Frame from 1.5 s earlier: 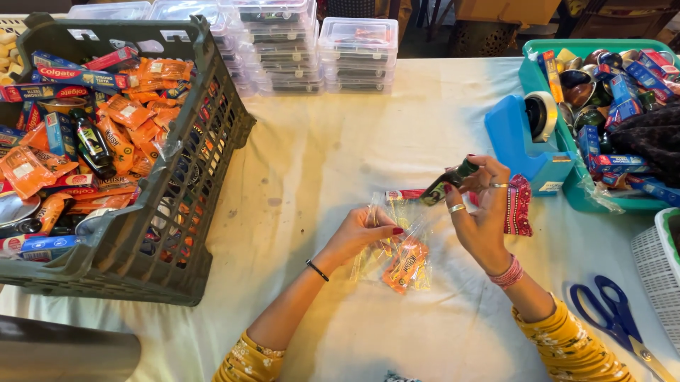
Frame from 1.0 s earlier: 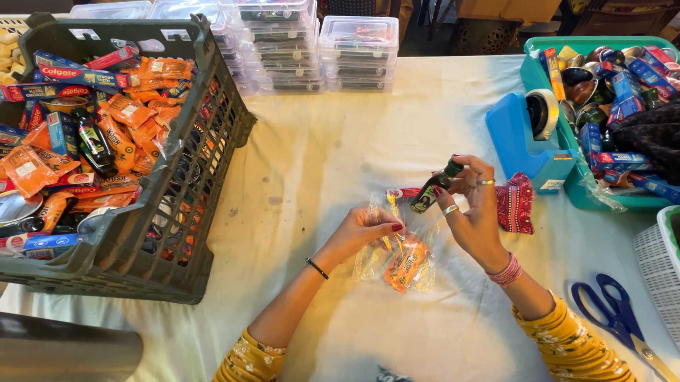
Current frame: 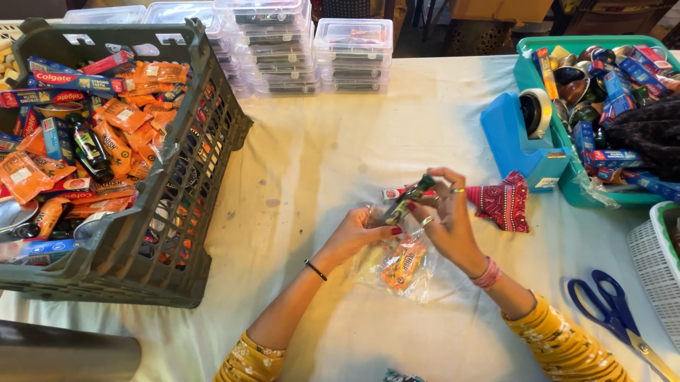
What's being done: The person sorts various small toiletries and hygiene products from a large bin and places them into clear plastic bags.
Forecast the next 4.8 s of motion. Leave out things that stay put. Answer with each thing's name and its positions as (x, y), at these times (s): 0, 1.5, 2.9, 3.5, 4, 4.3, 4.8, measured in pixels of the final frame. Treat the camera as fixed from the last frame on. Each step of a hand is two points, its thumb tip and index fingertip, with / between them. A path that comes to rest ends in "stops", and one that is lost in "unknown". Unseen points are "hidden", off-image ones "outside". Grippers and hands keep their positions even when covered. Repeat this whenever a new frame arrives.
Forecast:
small dark green oil bottle: (406, 203) (377, 241) (355, 208) (362, 216) stops
clear plastic bag: (395, 249) (394, 238) (377, 192) (386, 204) (390, 205) (390, 206) (394, 209)
red and blue Colgate toothpaste box: (410, 194) (410, 194) (414, 191) (436, 175) (443, 169) (446, 164) (454, 171)
left hand: (395, 230)/(396, 225) (385, 212)/(392, 221) (368, 206)/(368, 189) (380, 213)/(380, 206) (375, 210)/(384, 200) (376, 210)/(385, 201) (385, 220)/(385, 210)
right hand: (416, 207)/(433, 173) (398, 223)/(402, 208) (438, 189)/(447, 169) (438, 187)/(445, 172) (450, 180)/(448, 167) (448, 182)/(448, 166) (441, 195)/(460, 165)

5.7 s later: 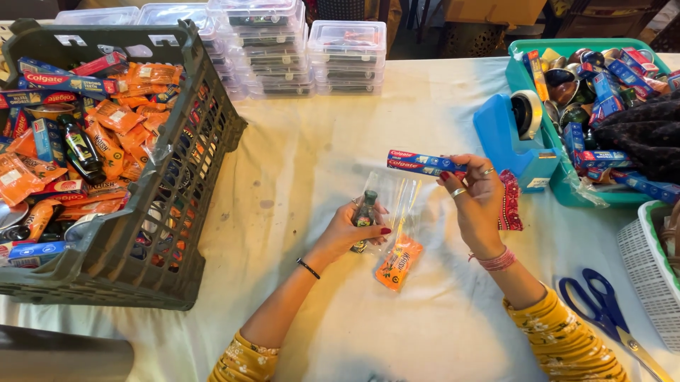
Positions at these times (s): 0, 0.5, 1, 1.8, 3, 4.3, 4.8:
small dark green oil bottle: (363, 222) (363, 223) (366, 228) (362, 230) (345, 212) (360, 229) (360, 225)
clear plastic bag: (390, 214) (391, 216) (389, 223) (391, 233) (370, 197) (385, 227) (387, 223)
red and blue Colgate toothpaste box: (425, 164) (435, 187) (413, 198) (375, 237) (359, 204) (377, 231) (377, 224)
orange sachet: (398, 263) (398, 263) (398, 263) (398, 263) (411, 253) (409, 214) (401, 238)
left hand: (385, 229)/(382, 213) (384, 228)/(385, 214) (385, 227)/(389, 218) (383, 220)/(386, 215) (353, 193)/(357, 185) (378, 227)/(385, 211) (378, 218)/(384, 198)
right hand: (445, 177)/(455, 160) (460, 182)/(458, 166) (432, 185)/(442, 167) (412, 201)/(402, 196) (429, 270)/(419, 246) (422, 207)/(423, 189) (416, 210)/(417, 201)

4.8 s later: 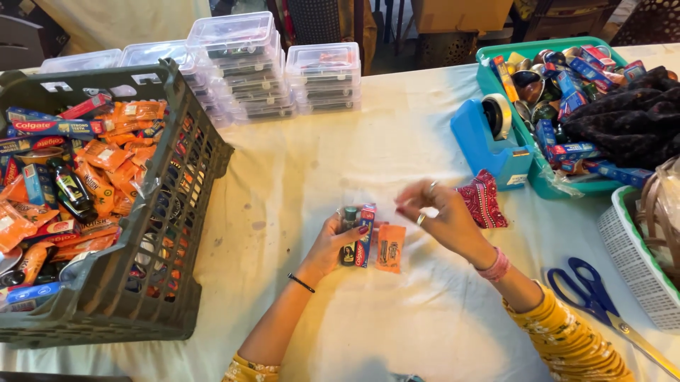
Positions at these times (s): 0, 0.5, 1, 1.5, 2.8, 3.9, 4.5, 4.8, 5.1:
small dark green oil bottle: (348, 238) (346, 232) (359, 228) (361, 234) (363, 217) (372, 163) (376, 141) (374, 120) (374, 105)
clear plastic bag: (374, 233) (373, 216) (381, 213) (384, 217) (381, 207) (388, 156) (389, 134) (387, 115) (386, 100)
red and blue Colgate toothpaste box: (364, 236) (362, 225) (373, 224) (375, 226) (378, 210) (385, 156) (388, 134) (385, 114) (384, 99)
orange sachet: (389, 247) (388, 228) (391, 228) (400, 232) hidden hidden hidden hidden hidden
left hand: (364, 229)/(369, 209) (353, 216)/(356, 201) (323, 203)/(303, 158) (366, 190)/(342, 167) (360, 217)/(339, 194) (361, 221)/(343, 199) (361, 220)/(343, 198) (363, 219)/(343, 195) (363, 216)/(342, 192)
right hand: (399, 218)/(400, 210) (396, 221)/(391, 225) (398, 216)/(392, 225) (410, 221)/(403, 214) (379, 242)/(365, 212) (378, 188)/(373, 158) (378, 162)/(378, 133) (377, 142)/(377, 114) (375, 126)/(375, 100)

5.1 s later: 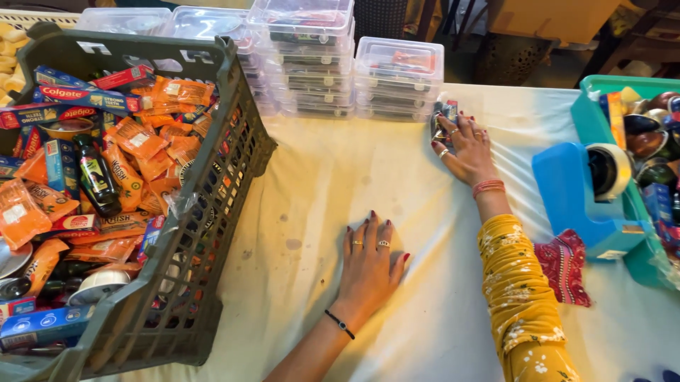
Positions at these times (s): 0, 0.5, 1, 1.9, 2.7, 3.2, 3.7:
left hand: (405, 257)/(385, 223) (406, 259)/(386, 225) (403, 255)/(385, 223) (158, 314)/(312, 212) (195, 117)/(185, 107) (178, 161)/(169, 150) (146, 162)/(131, 147)
right hand: (433, 146)/(440, 116) (435, 152)/(454, 115) (453, 251)/(459, 213) (444, 316)/(441, 276) (453, 326)/(448, 287) stops

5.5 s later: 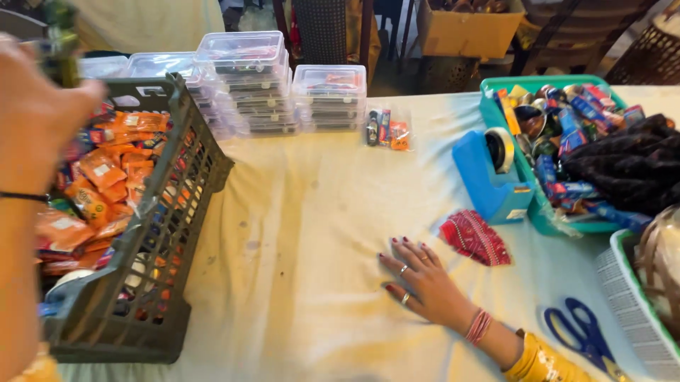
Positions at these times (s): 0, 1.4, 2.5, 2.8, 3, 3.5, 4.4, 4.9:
red patterned cloth: (473, 238) (473, 238) (473, 238) (473, 238) (473, 238) (399, 234) (398, 252) (412, 250)
small dark green oil bottle: hidden (368, 245) (365, 239) (365, 238) (375, 241) (380, 254) (372, 257) (401, 266)

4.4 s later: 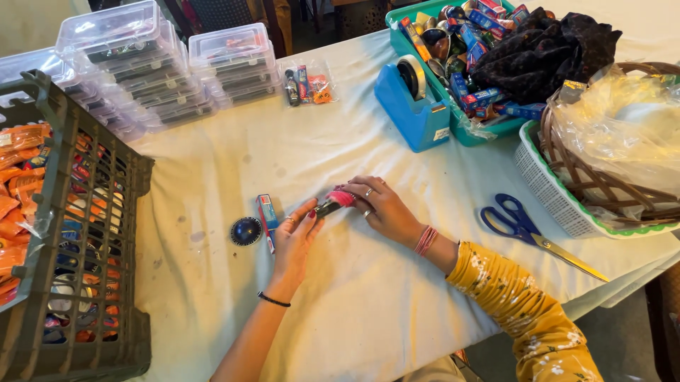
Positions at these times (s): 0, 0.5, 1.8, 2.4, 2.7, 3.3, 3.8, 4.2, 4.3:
red patterned cloth: (343, 197) (359, 194) (347, 211) (353, 213) (355, 214) (342, 221) (346, 221) (346, 218) (338, 224)
small dark green oil bottle: (322, 210) (351, 211) (345, 206) (338, 211) (339, 214) (328, 217) (340, 219) (351, 227) (329, 213)
left hand: (311, 215)/(313, 203) (335, 224)/(338, 216) (360, 241)/(345, 229) (355, 233)/(319, 192) (364, 241)/(325, 192) (361, 243)/(318, 193) (368, 247)/(327, 195) (374, 255)/(330, 201) (367, 244)/(316, 195)
right hand: (356, 203)/(344, 185) (371, 181)/(366, 198) (353, 198)/(341, 198) (346, 206)/(333, 195) (355, 201)/(338, 201) (342, 216)/(325, 205) (346, 203)/(334, 214) (349, 201)/(332, 210) (344, 206)/(329, 214)

